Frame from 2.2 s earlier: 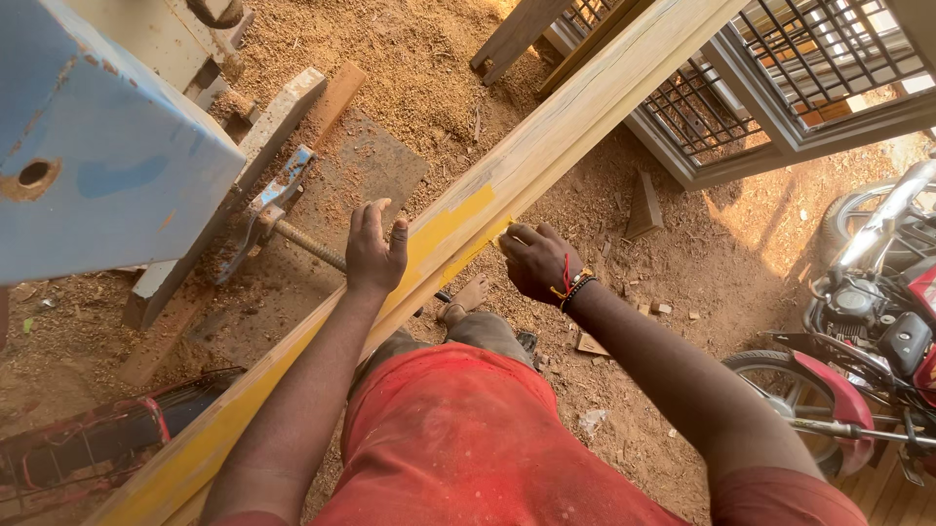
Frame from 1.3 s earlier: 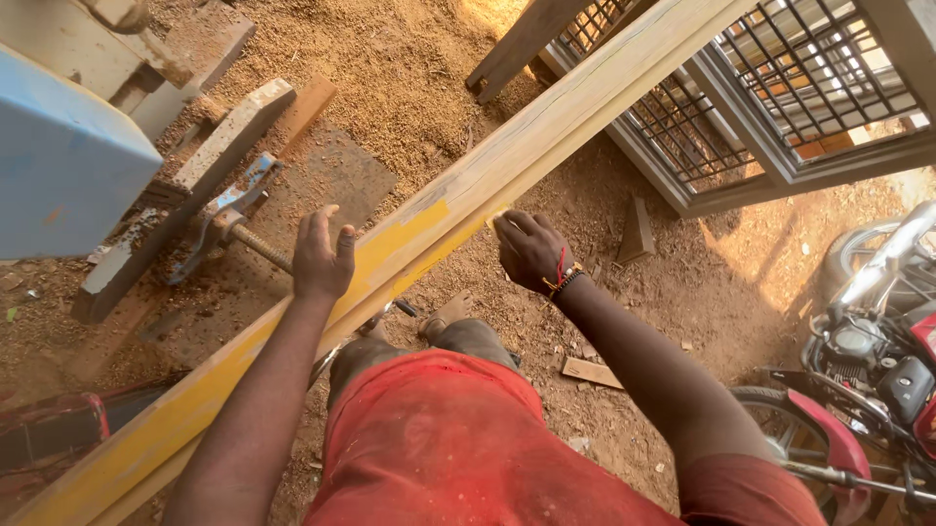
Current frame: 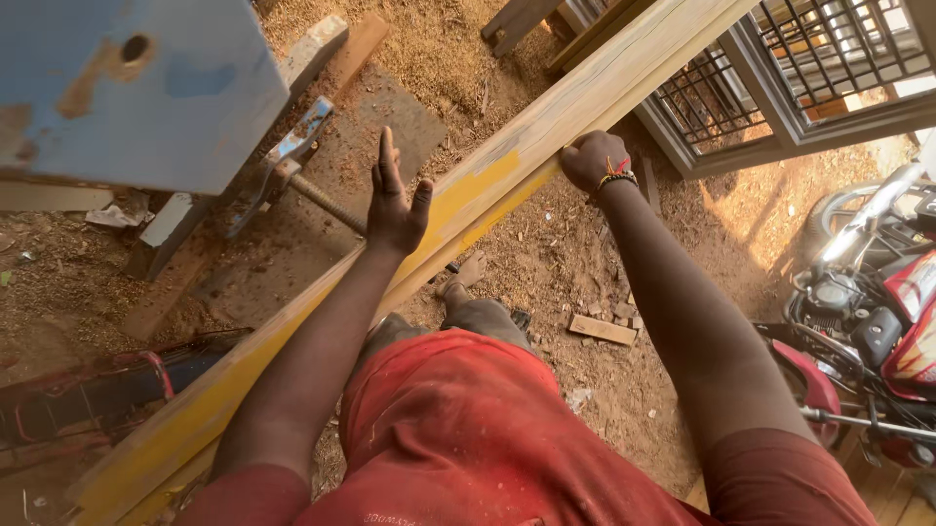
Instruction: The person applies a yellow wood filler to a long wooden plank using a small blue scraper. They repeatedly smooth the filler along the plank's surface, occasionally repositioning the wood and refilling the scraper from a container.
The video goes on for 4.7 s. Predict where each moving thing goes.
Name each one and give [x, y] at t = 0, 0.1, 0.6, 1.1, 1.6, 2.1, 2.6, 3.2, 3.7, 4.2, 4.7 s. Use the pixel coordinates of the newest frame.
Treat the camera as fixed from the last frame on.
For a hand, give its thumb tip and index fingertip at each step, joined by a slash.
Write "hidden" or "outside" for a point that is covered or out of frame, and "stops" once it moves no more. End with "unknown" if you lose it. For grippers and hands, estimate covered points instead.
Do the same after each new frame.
small blue scraper: [565, 153] [553, 162] [495, 215] [443, 261] [488, 261] [627, 159] [601, 136] [566, 175] [610, 133] [568, 159] [632, 148]
left hand: [430, 183]/[380, 132] [427, 183]/[381, 129] [427, 181]/[384, 129] [443, 195]/[400, 136] [429, 178]/[400, 142] [486, 129]/[447, 118] [507, 108]/[460, 94] [511, 108]/[469, 99] [514, 108]/[475, 96] [515, 102]/[469, 91] [512, 103]/[467, 89]
right hand: [569, 151]/[573, 158] [562, 160]/[558, 167] [502, 212]/[501, 215] [448, 262]/[448, 258] [505, 250]/[486, 241] [626, 170]/[631, 145] [588, 158]/[602, 130] [539, 195]/[566, 167] [608, 137]/[615, 133] [572, 163]/[571, 166] [655, 140]/[634, 128]

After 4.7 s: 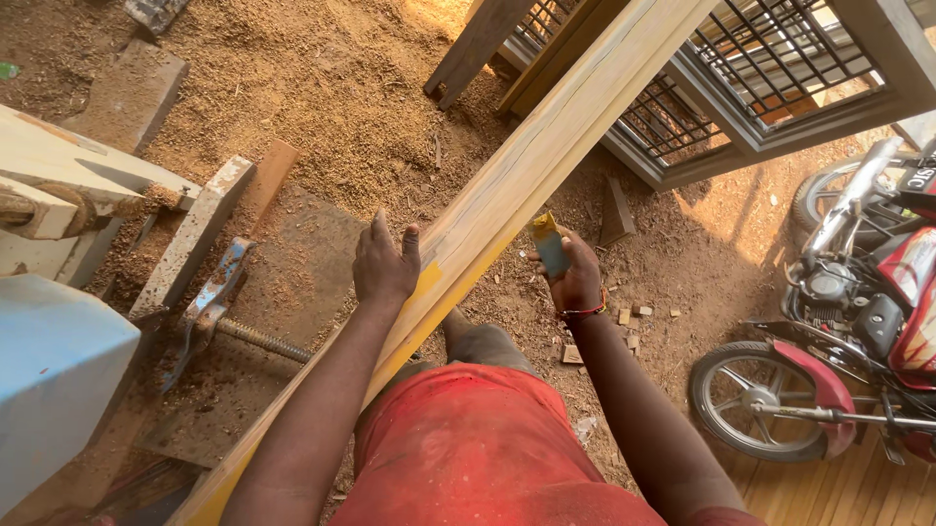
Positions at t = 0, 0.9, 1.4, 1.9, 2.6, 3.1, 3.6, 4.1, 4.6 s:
small blue scraper: [550, 245] [515, 253] [505, 241] [522, 223] [567, 189] [581, 157] [521, 218] [483, 263] [556, 227]
left hand: [416, 227]/[376, 209] [416, 224]/[375, 206] [461, 180]/[426, 164] [471, 173]/[429, 157] [472, 172]/[426, 157] [459, 165]/[422, 146] [461, 171]/[428, 151] stops
right hand: [569, 238]/[550, 223] [516, 276]/[510, 253] [516, 269]/[506, 254] [536, 245]/[523, 231] [579, 202]/[568, 192] [587, 157]/[586, 161] [527, 217]/[523, 218] [485, 265]/[487, 266] [559, 237]/[561, 216]

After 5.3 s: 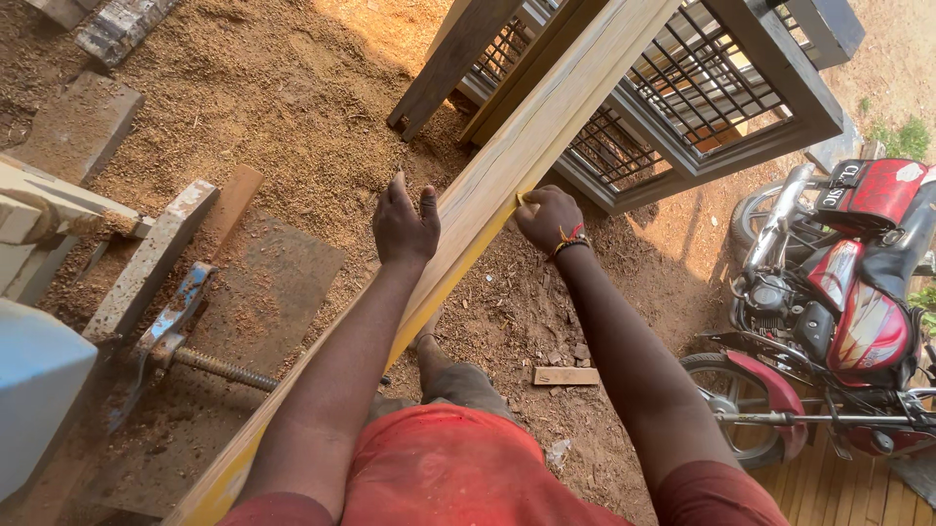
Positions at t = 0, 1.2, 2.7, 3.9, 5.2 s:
small blue scraper: [524, 202] [500, 468] outside outside outside
left hand: [430, 185]/[396, 171] [254, 441]/[256, 431] outside outside outside
right hand: [523, 204]/[527, 197] [484, 432]/[491, 443] outside outside outside

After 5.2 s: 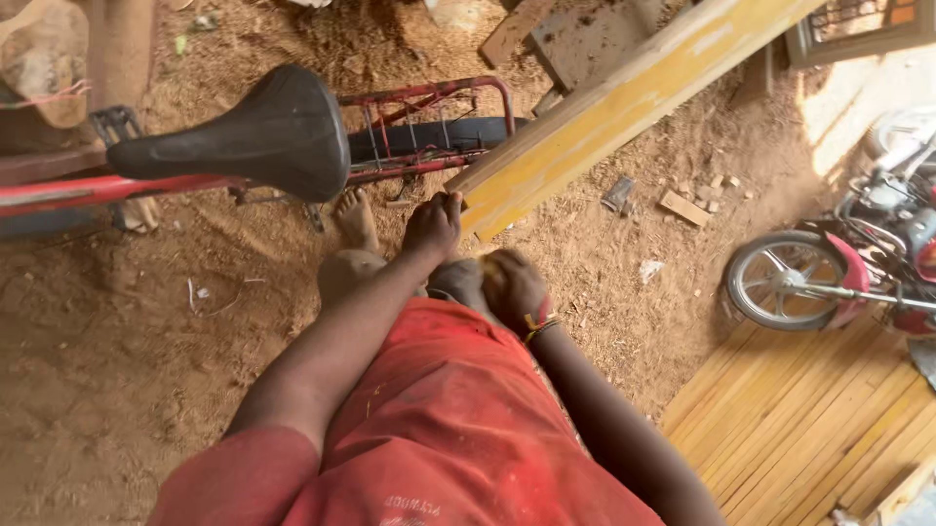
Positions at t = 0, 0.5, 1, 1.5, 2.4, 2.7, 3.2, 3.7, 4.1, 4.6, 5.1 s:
small blue scraper: [491, 270] [505, 235] [529, 221] [550, 198] [607, 172] [614, 161] [590, 161] [565, 178] [540, 195] [512, 215] [479, 238]
left hand: [454, 189]/[448, 202] [455, 192]/[451, 204] [453, 186]/[446, 194] [451, 197]/[440, 194] [436, 192]/[429, 197] [436, 189]/[423, 190] [445, 194]/[438, 196] stops
right hand: [488, 271]/[483, 260] [507, 256]/[500, 245] [537, 229]/[525, 214] [550, 217]/[540, 204] [615, 174]/[605, 169] [624, 166]/[615, 160] [599, 173]/[590, 156] [576, 190]/[565, 171] [549, 209]/[539, 190] [524, 233]/[511, 211] [478, 261]/[467, 242]

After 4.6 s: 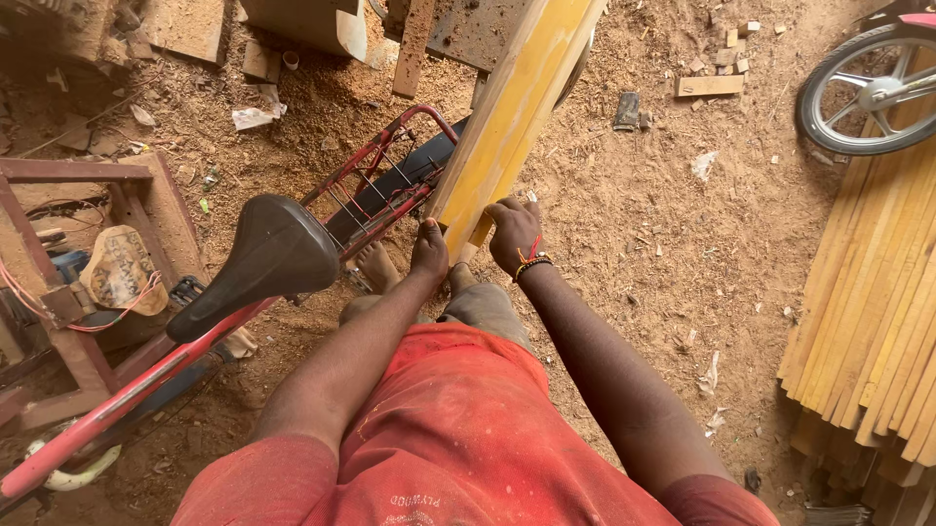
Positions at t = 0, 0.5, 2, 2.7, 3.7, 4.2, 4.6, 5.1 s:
small blue scraper: [490, 213] [475, 245] hidden hidden [636, 193] [647, 187] [687, 175] [711, 87]
left hand: [431, 218]/[433, 219] [431, 216]/[436, 224] [437, 218]/[442, 218] [440, 211]/[444, 227] [606, 239]/[592, 232] [628, 211]/[610, 208] [599, 163]/[592, 159] [547, 142]/[503, 122]
right hand: [507, 223]/[488, 209] [484, 265]/[467, 254] [491, 176]/[488, 179] [449, 218]/[464, 226] [656, 178]/[643, 189] [667, 174]/[659, 179] [706, 161]/[693, 171] [733, 77]/[725, 93]

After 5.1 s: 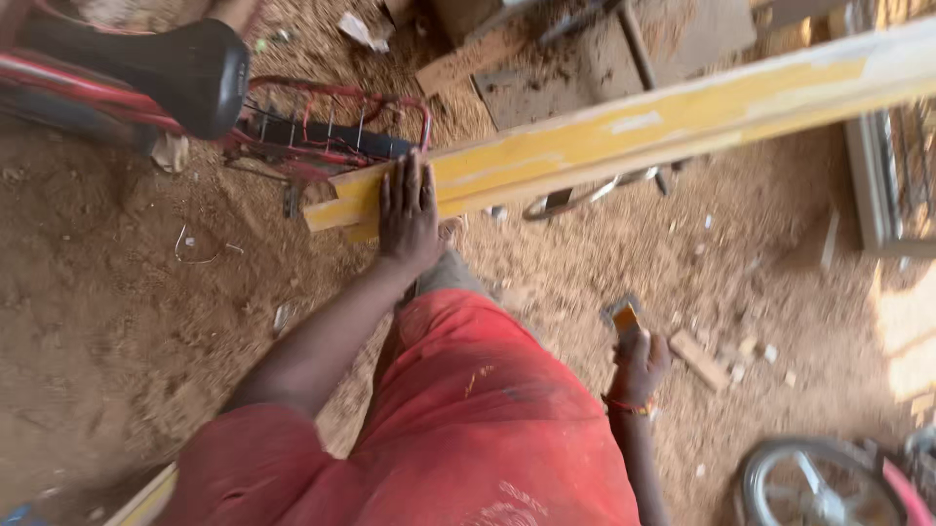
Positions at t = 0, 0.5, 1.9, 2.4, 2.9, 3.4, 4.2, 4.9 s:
small blue scraper: [627, 324] [719, 330] [698, 304] [665, 268] [663, 269] [655, 283] [664, 316] [716, 299]
left hand: [458, 228]/[427, 171] [639, 162]/[668, 122] [463, 232]/[488, 210] [356, 278]/[318, 262] [552, 237]/[572, 223] [332, 289]/[260, 280] [438, 240]/[411, 193] [619, 186]/[596, 116]
right hand: [648, 333]/[635, 340] [739, 334]/[724, 338] [718, 305]/[709, 309] [686, 269]/[676, 268] [683, 269]/[672, 270] [673, 281]/[661, 282] [684, 317]/[674, 315] [739, 308]/[723, 305]

